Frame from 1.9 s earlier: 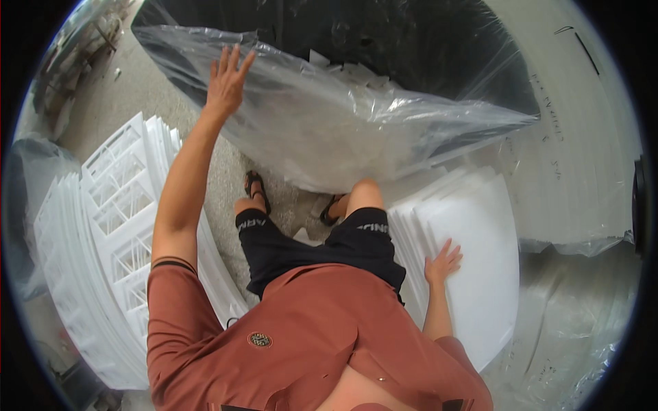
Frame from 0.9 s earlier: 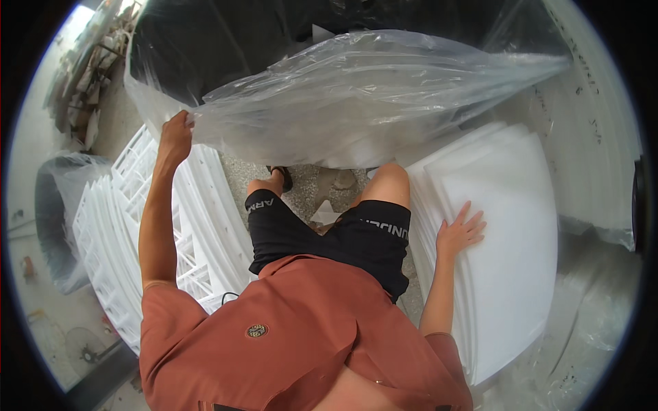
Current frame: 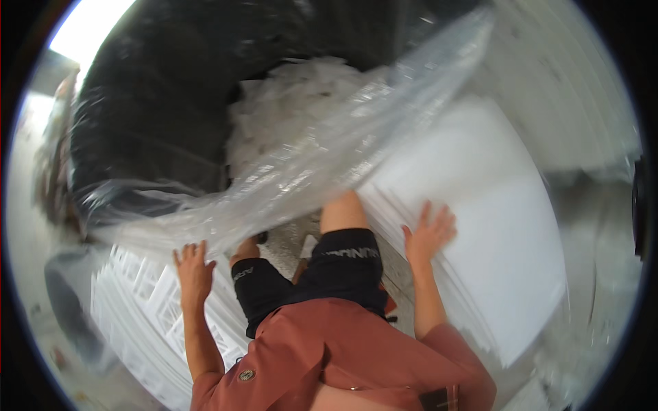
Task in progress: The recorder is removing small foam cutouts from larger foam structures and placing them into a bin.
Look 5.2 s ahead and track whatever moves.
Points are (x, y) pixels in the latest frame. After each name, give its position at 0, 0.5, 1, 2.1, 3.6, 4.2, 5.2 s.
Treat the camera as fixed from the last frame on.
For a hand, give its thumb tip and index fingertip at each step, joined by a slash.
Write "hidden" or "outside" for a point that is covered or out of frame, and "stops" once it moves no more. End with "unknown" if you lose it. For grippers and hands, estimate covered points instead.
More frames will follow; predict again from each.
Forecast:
clear plastic bin liner: (298, 164) (290, 185) stops
bunch of white die-cut foam sheets: (483, 216) (483, 216) (483, 216) (479, 231) (199, 186) (217, 195) (225, 201)
triangular white foam cutouts: hidden hidden hidden hidden hidden (210, 271) (180, 259)
left hand: (209, 264)/(200, 241) (213, 245)/(205, 222) (243, 262)/(240, 243) (394, 256)/(398, 234) (200, 307)/(190, 295) (209, 297)/(192, 275) (194, 305)/(209, 274)
right hand: (404, 226)/(427, 199) (422, 225)/(441, 201) (440, 223)/(460, 199) (407, 315)/(413, 306) (265, 215)/(277, 199) (224, 288)/(196, 253) (210, 287)/(179, 246)

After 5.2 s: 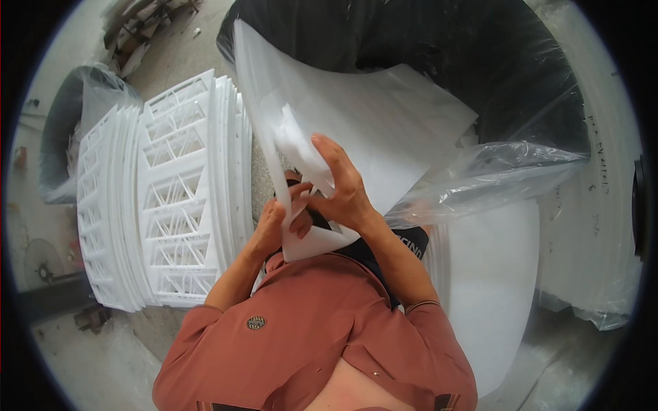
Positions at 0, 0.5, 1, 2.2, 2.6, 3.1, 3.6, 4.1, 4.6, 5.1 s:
bunch of white die-cut foam sheets: (350, 139) (341, 146) (330, 146) (344, 155) (354, 159) (356, 152) (276, 128) (257, 131) (272, 135) (256, 130)
triangular white foam cutouts: (303, 149) (293, 162) hidden hidden hidden hidden hidden hidden hidden hidden
triangular white foam cutouts: hidden hidden hidden hidden (348, 90) (413, 89) hidden hidden hidden hidden
triangular white foam cutouts: hidden hidden hidden hidden hidden hidden hidden hidden (293, 191) (346, 160)
left hand: (278, 202)/(306, 185) (245, 116)/(241, 113) (256, 102)/(263, 95) (305, 122)/(305, 104) (306, 139)/(321, 110) (298, 100)/(310, 80) (138, 45)/(165, 25) (245, 198)/(227, 186) (269, 198)/(267, 180) (274, 208)/(266, 174)
right hand: (303, 198)/(322, 137) (306, 187)/(317, 153) (346, 136)/(376, 98) (315, 98)/(362, 43) (352, 111)/(352, 79) (427, 107)/(431, 89) (333, 192)/(329, 159) (299, 194)/(274, 186) (288, 225)/(292, 164) (362, 140)/(364, 139)

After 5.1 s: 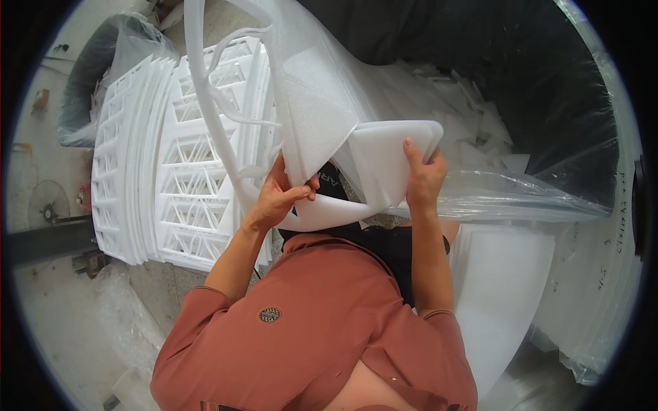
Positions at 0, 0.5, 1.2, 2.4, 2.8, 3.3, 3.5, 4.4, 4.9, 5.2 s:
bunch of white die-cut foam sheets: (303, 103) (300, 103) (304, 119) (310, 92) (292, 101) (341, 97) (363, 93) (404, 44) (298, 86) (292, 99)
triangular white foam cutouts: (391, 154) (313, 146) (300, 139) hidden hidden hidden hidden hidden hidden hidden
triangular white foam cutouts: hidden hidden hidden (392, 89) (458, 87) hidden hidden hidden hidden hidden
triangular white foam cutouts: hidden hidden hidden hidden (294, 25) (396, 40) (433, 58) hidden hidden hidden
triangular white foam cutouts: hidden hidden hidden hidden hidden hidden hidden hidden (320, 172) (325, 195)
left hand: (308, 188)/(305, 151) (263, 193)/(295, 171) (259, 96)/(244, 89) (328, 89)/(336, 66) (280, 85)/(284, 44) (354, 93)/(372, 47) (370, 96)/(405, 61) unknown
right hand: (412, 137)/(413, 136) (317, 180)/(341, 121) (310, 161)/(319, 132) (360, 104)/(368, 89) (436, 71)/(457, 74) (367, 63)/(414, 23) (418, 68)/(443, 38) (397, 200)/(459, 183) (355, 170)/(350, 146) (330, 211)/(347, 161)

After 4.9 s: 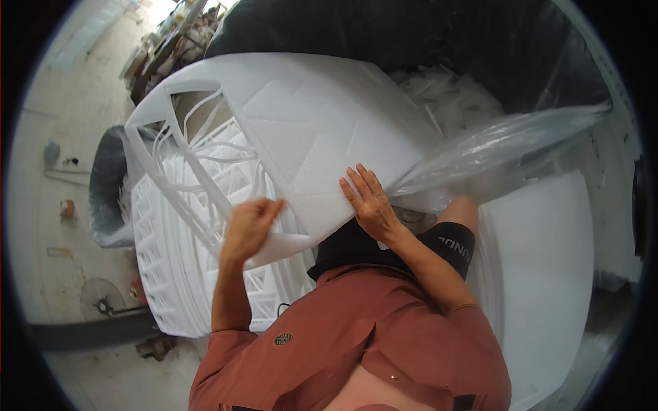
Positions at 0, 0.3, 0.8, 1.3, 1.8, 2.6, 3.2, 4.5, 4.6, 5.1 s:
bunch of white die-cut foam sheets: (278, 149) (280, 160) (276, 165) (266, 176) (291, 176) (272, 169) (282, 172) (265, 175) (263, 170) (270, 166)
triangular white foam cutouts: (324, 211) (338, 229) (376, 172) (310, 186) (295, 188) hidden hidden hidden hidden hidden
triangular white foam cutouts: hidden hidden hidden hidden hidden (352, 128) (389, 85) hidden hidden hidden
triangular white foam cutouts: hidden hidden hidden hidden hidden hidden hidden (322, 222) (322, 221) (328, 205)
left hand: (270, 199)/(266, 206) (304, 203)/(303, 196) (309, 213)/(312, 197) (318, 248)/(307, 212) (252, 165)/(245, 165) (281, 166)/(280, 151) (273, 162)/(271, 145) (185, 185)/(172, 181) (246, 207)/(234, 202) (301, 214)/(308, 207)
right hand: (356, 198)/(341, 179) (347, 241)/(342, 193) (387, 169)/(390, 158) (317, 216)/(319, 167) (318, 198)/(311, 173) (350, 123)/(351, 120) (370, 96)/(391, 74) (351, 219)/(334, 198) (354, 220)/(338, 199) (326, 248)/(334, 184)

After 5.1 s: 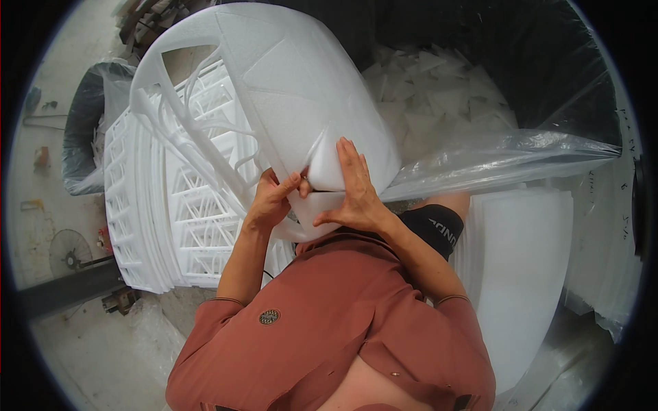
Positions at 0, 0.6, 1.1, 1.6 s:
bunch of white die-cut foam sheets: (267, 113) (265, 124) (261, 130) (283, 121)
triangular white foam cutouts: (327, 167) (413, 119) (310, 136) (459, 85)
left hand: (296, 172)/(303, 165) (305, 186)/(298, 162) (292, 210)/(283, 185) (255, 106)/(250, 94)
right hand: (316, 214)/(338, 145) (414, 121)/(423, 110) (319, 169)/(319, 128) (454, 106)/(444, 100)

